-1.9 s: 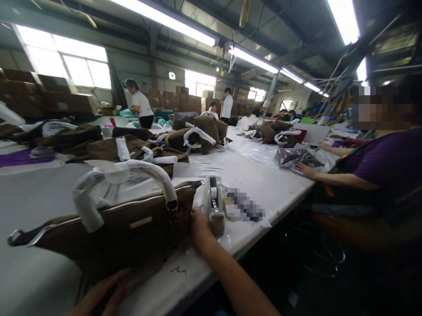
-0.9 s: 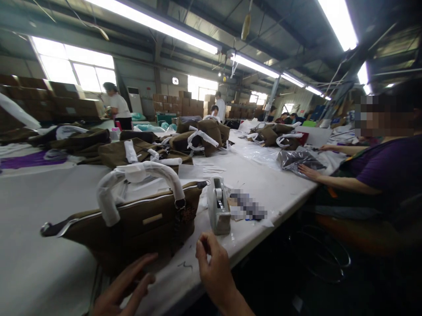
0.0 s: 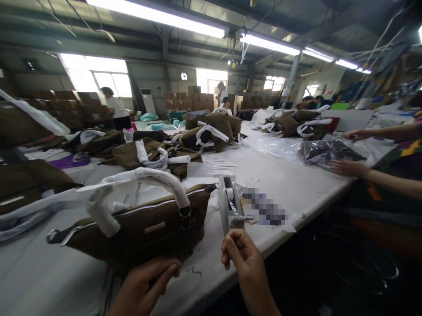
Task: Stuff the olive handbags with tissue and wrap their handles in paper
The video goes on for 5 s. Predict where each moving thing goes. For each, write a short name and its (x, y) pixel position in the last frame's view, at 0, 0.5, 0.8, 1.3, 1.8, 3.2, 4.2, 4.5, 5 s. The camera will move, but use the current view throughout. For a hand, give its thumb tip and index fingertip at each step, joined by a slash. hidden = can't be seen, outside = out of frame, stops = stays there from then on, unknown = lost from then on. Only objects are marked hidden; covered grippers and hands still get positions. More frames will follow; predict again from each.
left hand: (174, 269)/(179, 271) (186, 272)/(183, 295) (190, 270)/(192, 274) (174, 227)/(178, 217) (177, 224)/(178, 215) (177, 223)/(177, 214) (182, 224)/(184, 223) (196, 238)/(205, 239) (198, 237)/(202, 239)
right hand: (227, 237)/(227, 243) (238, 239)/(237, 235) (204, 276)/(197, 268) (217, 221)/(208, 216) (207, 218)/(197, 213) (198, 218)/(190, 214) (221, 232)/(217, 226) (209, 231)/(207, 229) (204, 234)/(204, 232)

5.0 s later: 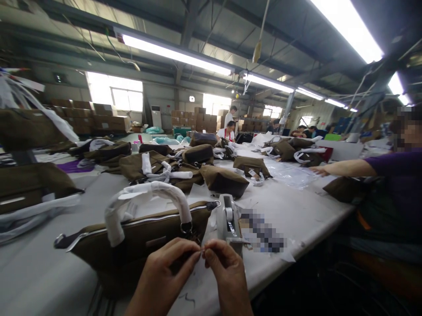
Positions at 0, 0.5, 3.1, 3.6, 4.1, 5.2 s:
leopard-print flower charm with cords: (194, 239) (193, 240) hidden (175, 247) (178, 249) (187, 261)
white tissue paper sheet: hidden hidden (229, 252) (201, 302) (197, 310) (191, 288)
right hand: (204, 250)/(204, 249) (201, 252)/(198, 257) (243, 233)/(242, 241) (196, 270)/(197, 267) (228, 298)/(220, 283) (186, 250)/(182, 242)

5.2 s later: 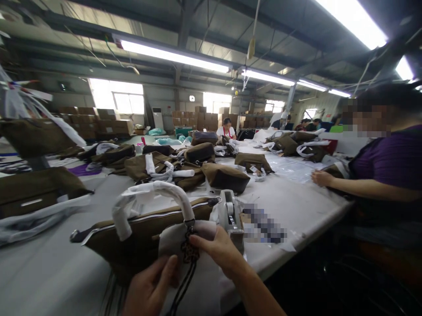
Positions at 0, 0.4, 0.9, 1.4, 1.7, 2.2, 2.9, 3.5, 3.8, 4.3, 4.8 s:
leopard-print flower charm with cords: (190, 249) (190, 248) (191, 246) (185, 251) (182, 249) (179, 247) hidden hidden hidden hidden hidden
white tissue paper sheet: (194, 272) (190, 270) (193, 272) (183, 253) (182, 256) (183, 260) (187, 240) (185, 237) (186, 231) (176, 262) (178, 265)
left hand: (176, 257)/(176, 270) (184, 249)/(185, 246) (188, 245)/(187, 243) (186, 247)/(187, 245) (185, 245)/(185, 246) (184, 242)/(184, 243) (178, 252)/(178, 229) (181, 249)/(177, 228) (198, 254)/(176, 228) (178, 246)/(176, 236) (186, 246)/(186, 241)
right hand: (188, 238)/(185, 233) (187, 237)/(182, 230) (210, 239)/(200, 239) (191, 248)/(192, 236) (189, 269)/(194, 241) unknown

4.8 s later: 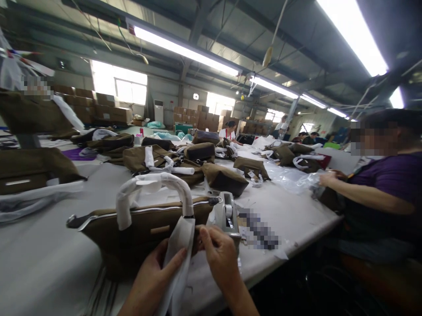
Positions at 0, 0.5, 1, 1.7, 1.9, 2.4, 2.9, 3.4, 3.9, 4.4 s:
white tissue paper sheet: (176, 263) (178, 261) (179, 261) (177, 264) (175, 264) (177, 260) (175, 258) (177, 270) (179, 268) (169, 278)
left hand: (187, 244)/(185, 240) (186, 244)/(183, 239) (186, 244)/(184, 240) (187, 245)/(185, 242) (186, 245)/(185, 242) (185, 249)/(186, 241) (182, 248)/(189, 244) (190, 247)/(188, 244) (191, 246)/(185, 246) (166, 293)/(161, 274)
right hand: (206, 227)/(201, 236) (243, 218)/(232, 224) (241, 241)/(235, 242) (213, 253)/(210, 262) (186, 237)/(185, 250) (186, 229)/(196, 235) (193, 229)/(187, 241) (181, 282)/(184, 274) (176, 295)/(173, 304) (222, 244)/(223, 235)

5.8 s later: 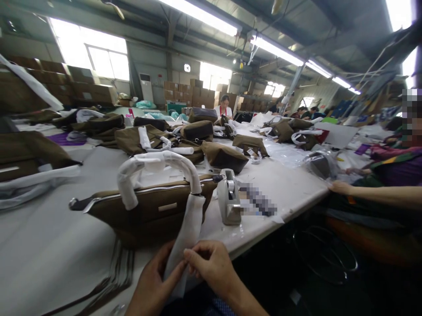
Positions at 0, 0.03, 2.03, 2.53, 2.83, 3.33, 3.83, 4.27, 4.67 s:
white tissue paper sheet: (185, 241) (184, 242) (198, 223) stops
brown cardboard hang tag: hidden hidden (243, 203) (248, 201) (263, 187) (229, 227) (204, 245) (181, 261) (190, 244)
right hand: (183, 250)/(184, 267) (183, 250)/(184, 265) (240, 196)/(245, 190) (244, 185)/(245, 188) (262, 172)/(261, 175) (230, 211)/(228, 210) (164, 241)/(165, 245) (158, 186)/(154, 203) (153, 205)/(145, 210)

